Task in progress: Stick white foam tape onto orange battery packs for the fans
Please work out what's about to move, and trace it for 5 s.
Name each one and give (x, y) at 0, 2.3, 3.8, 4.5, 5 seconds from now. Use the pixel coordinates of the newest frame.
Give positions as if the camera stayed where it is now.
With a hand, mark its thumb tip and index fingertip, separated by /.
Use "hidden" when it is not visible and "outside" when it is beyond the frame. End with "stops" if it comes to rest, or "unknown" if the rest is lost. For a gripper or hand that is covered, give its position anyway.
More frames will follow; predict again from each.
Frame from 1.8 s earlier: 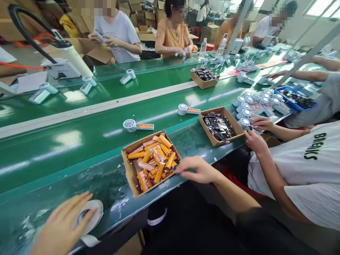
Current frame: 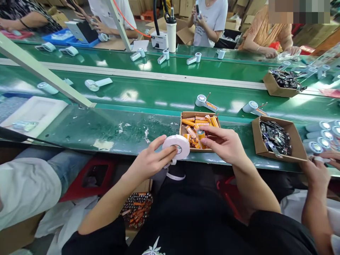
white foam tape roll: (176, 147) (149, 143) (149, 143) (147, 146) (145, 148)
orange battery pack: (201, 135) (205, 87) hidden (229, 101) (229, 101)
light blue fan housing: (98, 84) (179, 103) (196, 98) (226, 98) (226, 98)
left hand: (166, 154)/(178, 152) (175, 109)/(179, 108) (184, 104)/(185, 100) unknown
right hand: (201, 140)/(197, 129) (200, 93)/(205, 85) (193, 103)/(195, 100) (189, 127)/(189, 116) (180, 178)/(180, 171)

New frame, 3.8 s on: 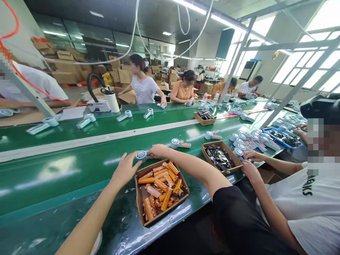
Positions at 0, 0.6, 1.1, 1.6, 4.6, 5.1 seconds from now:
white foam tape roll: (97, 242) outside outside (116, 248) (86, 228) (86, 228)
orange battery pack: hidden hidden hidden (167, 189) hidden (151, 150)
light blue fan housing: (146, 154) (170, 148) stops
light blue fan housing: outside outside outside outside (136, 154) (147, 153)
right hand: (147, 156)/(148, 153) (144, 195)/(142, 178) outside (165, 199)/(162, 191) unknown

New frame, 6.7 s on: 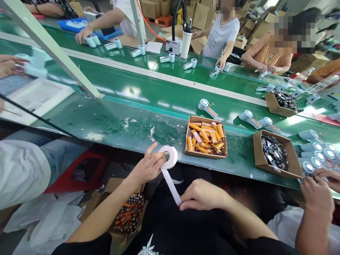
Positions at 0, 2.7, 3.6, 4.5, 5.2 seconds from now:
white foam tape roll: (168, 157) (153, 134) stops
orange battery pack: hidden hidden hidden (240, 108) (203, 109)
light blue fan housing: hidden (104, 65) (133, 78) (206, 108) (205, 110)
left hand: (162, 162)/(167, 159) (113, 75)/(104, 70) (133, 83)/(132, 77) (195, 110)/(194, 111) (202, 106)/(200, 104)

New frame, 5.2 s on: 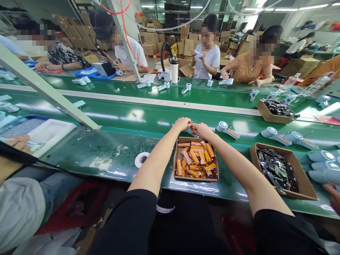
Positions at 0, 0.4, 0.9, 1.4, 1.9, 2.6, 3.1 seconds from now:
white foam tape roll: (142, 160) (142, 160) (139, 165) (128, 179) (161, 176) (171, 185) (174, 177)
orange battery pack: hidden hidden hidden hidden (205, 147) (186, 179) (187, 167)
light blue fan housing: (191, 131) (192, 127) (211, 142) stops
left hand: (191, 126)/(190, 123) (193, 125)/(192, 122) (139, 176)/(140, 169) (127, 189)/(131, 178) (155, 190)/(163, 180) (165, 191)/(173, 190) (171, 182)/(176, 180)
right hand: (192, 133)/(191, 128) (198, 131)/(196, 129) (186, 169)/(185, 159) (170, 185)/(170, 179) (203, 150)/(205, 141) (187, 187)/(186, 175) (186, 175)/(191, 166)

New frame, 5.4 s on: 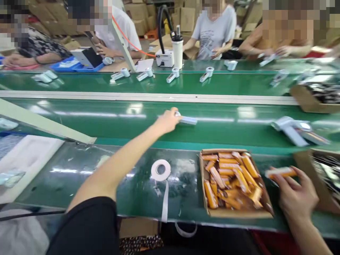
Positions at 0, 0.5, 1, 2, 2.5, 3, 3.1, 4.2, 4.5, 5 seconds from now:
cardboard box of orange batteries: (235, 183) (235, 183) (235, 183) (217, 177) (214, 168) stops
orange battery pack: hidden (241, 126) (241, 142) (241, 176) (285, 213) (297, 248) stops
light blue fan housing: (184, 118) (229, 138) (229, 137) (258, 180) (319, 217) (313, 210) stops
black circuit board: hidden hidden hidden hidden hidden outside (286, 248) (278, 226) (274, 242) (265, 226)
left hand: (174, 122)/(177, 119) (220, 134)/(217, 131) (225, 128)/(221, 124) (199, 200)/(200, 195) (266, 242)/(279, 238) outside/(286, 224) outside/(282, 247) (281, 222)/(282, 224) (276, 228)/(279, 231) (257, 228)/(257, 216)

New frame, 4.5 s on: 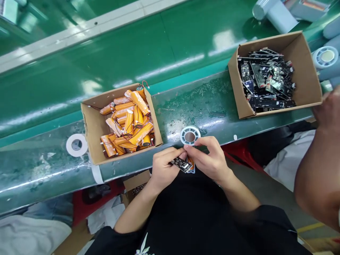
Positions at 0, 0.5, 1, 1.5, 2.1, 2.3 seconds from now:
black circuit board: (182, 164) (176, 156) (174, 158) (170, 158) stops
left hand: (186, 153)/(189, 154) (171, 160)/(175, 149) (173, 163)/(176, 152) (173, 164)/(173, 152) (175, 166)/(172, 154) (176, 168)/(172, 155)
right hand: (191, 150)/(182, 147) (188, 151)/(182, 149) (184, 150)/(178, 150) (182, 150)/(179, 150) (179, 151)/(172, 150) (177, 151)/(172, 150)

